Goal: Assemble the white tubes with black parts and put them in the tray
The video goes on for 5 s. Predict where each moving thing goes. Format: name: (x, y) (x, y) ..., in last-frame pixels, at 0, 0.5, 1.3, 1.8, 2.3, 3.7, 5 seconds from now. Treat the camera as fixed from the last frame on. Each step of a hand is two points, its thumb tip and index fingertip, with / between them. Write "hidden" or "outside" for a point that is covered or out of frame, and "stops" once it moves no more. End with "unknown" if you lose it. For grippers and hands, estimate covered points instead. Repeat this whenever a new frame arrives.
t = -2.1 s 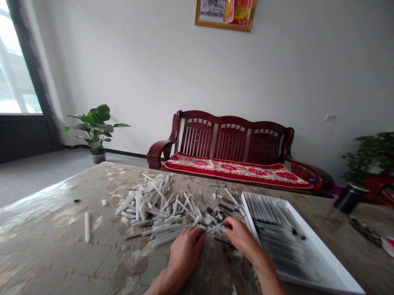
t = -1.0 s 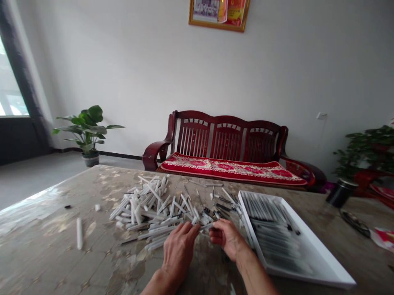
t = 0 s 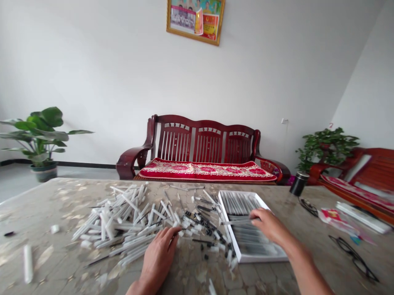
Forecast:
white tube pen with black parts: (237, 222) (248, 221) hidden hidden hidden hidden hidden
white tube pen with black parts: hidden hidden hidden hidden (155, 227) (166, 227) (166, 228)
left hand: (176, 235)/(181, 231) (176, 238)/(182, 237) (178, 239)/(184, 239) (183, 243)/(185, 251) (183, 257)/(185, 261) (171, 221)/(169, 227) (171, 223)/(168, 228)
right hand: (253, 221)/(249, 222) (257, 226)/(251, 219) (237, 237)/(236, 220) (230, 226)/(226, 214) (159, 223)/(161, 214) (212, 228)/(210, 226) (193, 228)/(188, 223)

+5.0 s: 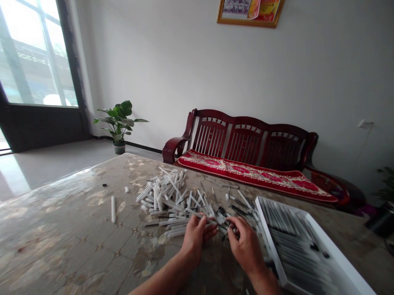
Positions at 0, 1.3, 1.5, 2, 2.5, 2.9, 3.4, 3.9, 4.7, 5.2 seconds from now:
white tube pen with black parts: (204, 217) (211, 220) (214, 220) (211, 220) (213, 219) (213, 221) (212, 221) (213, 219) (215, 228) (211, 219)
left hand: (209, 214)/(205, 218) (209, 216)/(207, 218) (209, 216)/(206, 218) (212, 218)/(209, 218) (214, 216)/(209, 217) (216, 218)/(211, 220) (217, 218)/(212, 221) (219, 221)/(212, 221) (217, 219)/(218, 222) (215, 218)/(211, 217)
right hand: (230, 227)/(225, 220) (227, 221)/(226, 221) (224, 222)/(225, 221) (223, 223)/(222, 221) (224, 217)/(220, 229) (223, 220)/(221, 231) (222, 221)/(221, 229) (224, 217)/(222, 233) (242, 223)/(241, 222) (256, 244)/(255, 244)

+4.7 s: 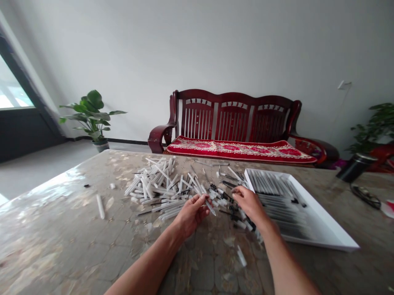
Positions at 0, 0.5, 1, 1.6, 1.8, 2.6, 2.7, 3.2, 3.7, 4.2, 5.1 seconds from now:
white tube pen with black parts: (206, 203) (202, 197) (200, 196) (204, 198) (205, 199) (243, 184) (258, 186) (272, 196) hidden hidden hidden
left hand: (207, 196)/(208, 198) (205, 195)/(202, 195) (203, 193)/(201, 196) (203, 196)/(200, 196) (204, 197)/(201, 197) (208, 198)/(204, 195) (206, 196)/(203, 194) (207, 198)/(204, 197) (217, 214)/(218, 223) (212, 216)/(214, 223) (204, 194)/(204, 196)
right hand: (232, 195)/(231, 194) (245, 209)/(245, 209) (225, 201)/(221, 199) (216, 204)/(212, 200) (215, 205)/(212, 203) (256, 187)/(253, 188) (270, 189)/(268, 190) (289, 200)/(285, 201) (250, 192)/(245, 193) (196, 189)/(193, 187) (209, 198)/(205, 202)

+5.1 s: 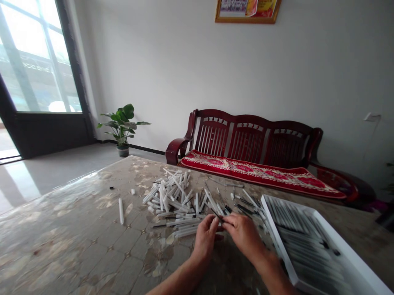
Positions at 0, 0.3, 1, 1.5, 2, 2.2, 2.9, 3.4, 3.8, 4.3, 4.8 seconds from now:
left hand: (221, 216)/(220, 218) (219, 215)/(215, 219) (215, 218)/(213, 219) (217, 224)/(216, 221) (218, 224)/(218, 221) (216, 220)/(216, 219) (216, 219)/(214, 217) (216, 220)/(214, 218) (217, 219)/(214, 218) (221, 219)/(215, 220) (224, 221)/(219, 223)
right hand: (225, 222)/(220, 225) (226, 221)/(223, 222) (232, 217)/(228, 218) (231, 220)/(225, 218) (231, 219)/(225, 207) (249, 222)/(243, 215) (241, 218)/(239, 218) (235, 217)/(234, 218) (236, 221)/(233, 219) (236, 218)/(233, 229) (237, 218)/(236, 229)

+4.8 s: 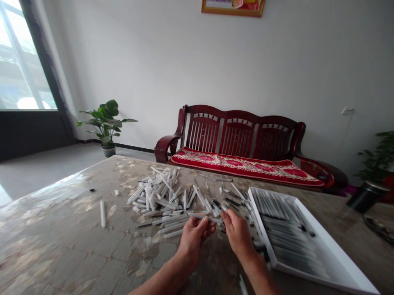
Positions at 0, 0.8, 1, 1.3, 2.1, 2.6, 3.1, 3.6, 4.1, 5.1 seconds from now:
white tube pen with black parts: (206, 217) (205, 216) (205, 216) (204, 215) (204, 231) (211, 227) (207, 216) stops
left hand: (210, 215)/(205, 218) (208, 214)/(203, 217) (208, 215)/(204, 218) (208, 213)/(203, 217) (214, 219)/(218, 236) (210, 213)/(212, 220) (205, 210)/(201, 214) stops
right hand: (222, 211)/(222, 222) (220, 213)/(220, 227) (219, 213)/(220, 226) (218, 213)/(219, 227) (224, 209)/(229, 231) (224, 216)/(222, 219) (226, 223)/(222, 223) (224, 210)/(224, 209) (221, 210)/(224, 211) (217, 213)/(218, 215)

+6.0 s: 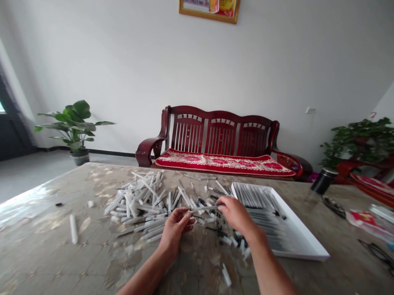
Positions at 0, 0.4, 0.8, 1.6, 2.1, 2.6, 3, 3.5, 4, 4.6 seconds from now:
white tube pen with black parts: (204, 209) (261, 211) hidden hidden hidden hidden hidden hidden hidden hidden
thin black pen refill: hidden (194, 216) (192, 215) (185, 213) (187, 214) (195, 215) (195, 217) (192, 212) (172, 210) hidden
left hand: (193, 213)/(187, 211) (186, 210)/(183, 210) (182, 209)/(179, 209) (179, 208)/(178, 207) (189, 215)/(189, 210) (188, 220)/(195, 216) (189, 221)/(196, 219) (180, 212)/(183, 212) (168, 208)/(164, 202) (184, 203)/(190, 201)
right hand: (221, 207)/(215, 206) (271, 211)/(270, 213) (251, 208)/(246, 208) (196, 211)/(197, 210) (195, 215)/(196, 219) (205, 213)/(202, 214) (208, 215)/(204, 215) (212, 215)/(204, 214) (213, 214)/(206, 215) (208, 215)/(202, 216)

